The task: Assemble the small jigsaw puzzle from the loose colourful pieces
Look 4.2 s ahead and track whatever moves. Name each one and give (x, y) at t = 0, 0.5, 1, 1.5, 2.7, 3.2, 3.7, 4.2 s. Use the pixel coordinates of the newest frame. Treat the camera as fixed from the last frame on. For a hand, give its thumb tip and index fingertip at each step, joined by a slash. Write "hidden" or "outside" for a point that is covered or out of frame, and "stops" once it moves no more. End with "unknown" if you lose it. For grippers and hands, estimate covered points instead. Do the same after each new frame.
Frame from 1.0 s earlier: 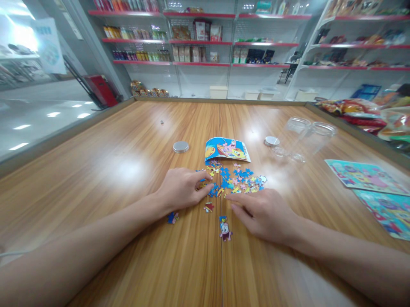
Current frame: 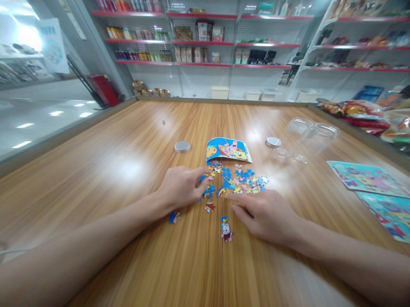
yellow puzzle piece: hidden hidden hidden hidden hidden (216, 186) (215, 189) (214, 195)
left hand: (207, 178)/(209, 173) (202, 174)/(203, 170) (209, 181)/(211, 180) (211, 187)/(209, 180) (209, 180)/(203, 173) (212, 184)/(210, 178) (209, 187)/(211, 184) (208, 195)/(211, 195)

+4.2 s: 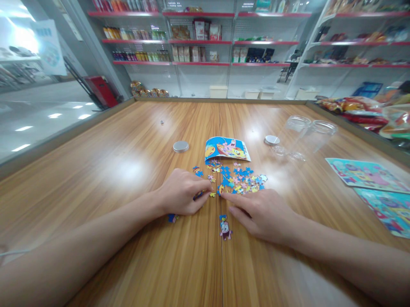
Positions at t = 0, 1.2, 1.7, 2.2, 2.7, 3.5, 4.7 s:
joined white, purple and blue puzzle pieces: (225, 227) (225, 227) (225, 227) (224, 226) (223, 225) (229, 211) (224, 209)
pink puzzle piece: hidden (214, 195) hidden hidden hidden hidden (232, 220)
yellow puzzle piece: (213, 194) hidden (221, 200) (227, 206) (231, 208) stops
left hand: (207, 194)/(211, 194) (214, 203)/(204, 210) (214, 221)/(218, 220) (211, 230)/(220, 231) (215, 231)/(212, 233) (216, 221)/(224, 219) (215, 216)/(227, 212)
right hand: (233, 207)/(223, 198) (234, 212)/(228, 207) (233, 210)/(229, 207) (239, 213)/(238, 218) (243, 213)/(249, 218) (242, 223)/(246, 229) (238, 219)/(238, 215)

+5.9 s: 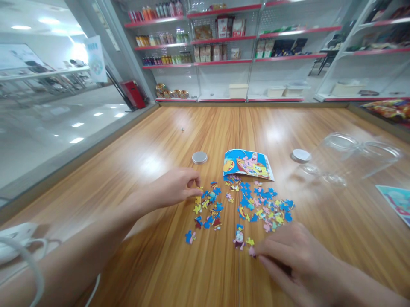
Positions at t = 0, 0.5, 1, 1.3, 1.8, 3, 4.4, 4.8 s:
pile of loose colourful puzzle pieces: (243, 206) (246, 204) (245, 204) (246, 204) (245, 202) (244, 199) (244, 194) (242, 193)
left hand: (203, 194)/(198, 190) (211, 198)/(221, 197) (213, 214)/(228, 184) (219, 229)/(234, 193) (204, 229)/(224, 186) (222, 236)/(242, 211) (223, 221)/(238, 207) (221, 238)/(242, 241)
right hand: (267, 258)/(254, 259) (267, 258)/(251, 258) (266, 258)/(253, 257) (267, 257)/(254, 257) (265, 244)/(261, 249) (265, 221)/(251, 209) (261, 218)/(250, 213) (268, 218)/(258, 219)

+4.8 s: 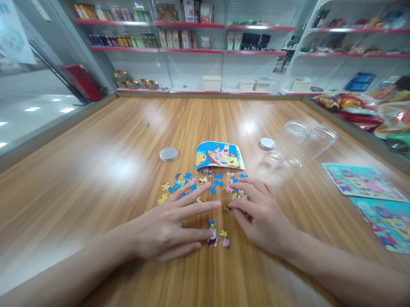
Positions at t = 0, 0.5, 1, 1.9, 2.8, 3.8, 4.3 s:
pink puzzle piece: (226, 243) (227, 235) (228, 227) (228, 225) (227, 223) (217, 210) (217, 210)
yellow puzzle piece: (224, 234) (223, 226) (223, 223) (222, 224) (225, 214) (218, 203) (218, 203)
left hand: (194, 237)/(215, 235) (196, 242)/(216, 236) (201, 243)/(213, 239) (201, 244)/(217, 238) (199, 245)/(219, 236) (199, 240)/(211, 227) (191, 216)/(200, 214)
right hand: (239, 207)/(230, 209) (228, 228)/(232, 229) (231, 227)/(227, 225) (231, 225)/(228, 227) (225, 222)/(236, 224) (235, 219)/(229, 221) (237, 212)/(242, 224)

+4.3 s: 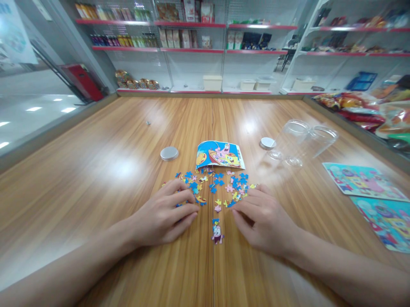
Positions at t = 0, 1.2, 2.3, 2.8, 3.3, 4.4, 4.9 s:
left hand: (192, 214)/(201, 213) (190, 228)/(208, 218) (191, 248)/(216, 230) (190, 235)/(212, 219) (167, 163)/(173, 166) (203, 186)/(210, 176) (185, 171)/(192, 170)
right hand: (237, 210)/(243, 222) (234, 207)/(241, 218) (235, 212)/(230, 215) (221, 235)/(226, 237) (221, 234)/(220, 238) (229, 230)/(217, 229) (237, 219)/(226, 216)

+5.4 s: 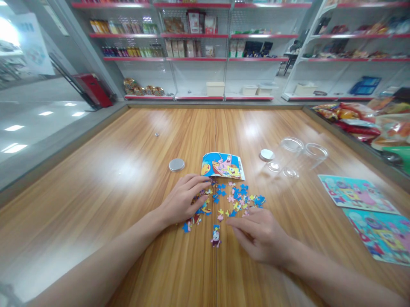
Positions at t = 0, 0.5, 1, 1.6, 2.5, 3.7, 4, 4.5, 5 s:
left hand: (205, 197)/(213, 186) (206, 199)/(210, 180) (209, 210)/(221, 196) (211, 237)/(223, 197) (209, 240)/(213, 242) (211, 237)/(212, 243) (176, 174)/(179, 186) (191, 180)/(183, 197) (191, 183)/(193, 190)
right hand: (237, 228)/(227, 225) (238, 208)/(238, 187) (232, 220)/(227, 196) (231, 219)/(226, 197) (237, 217)/(233, 218) (247, 201)/(247, 204) (246, 203)/(245, 205) (244, 206)/(243, 208) (258, 198)/(247, 189)

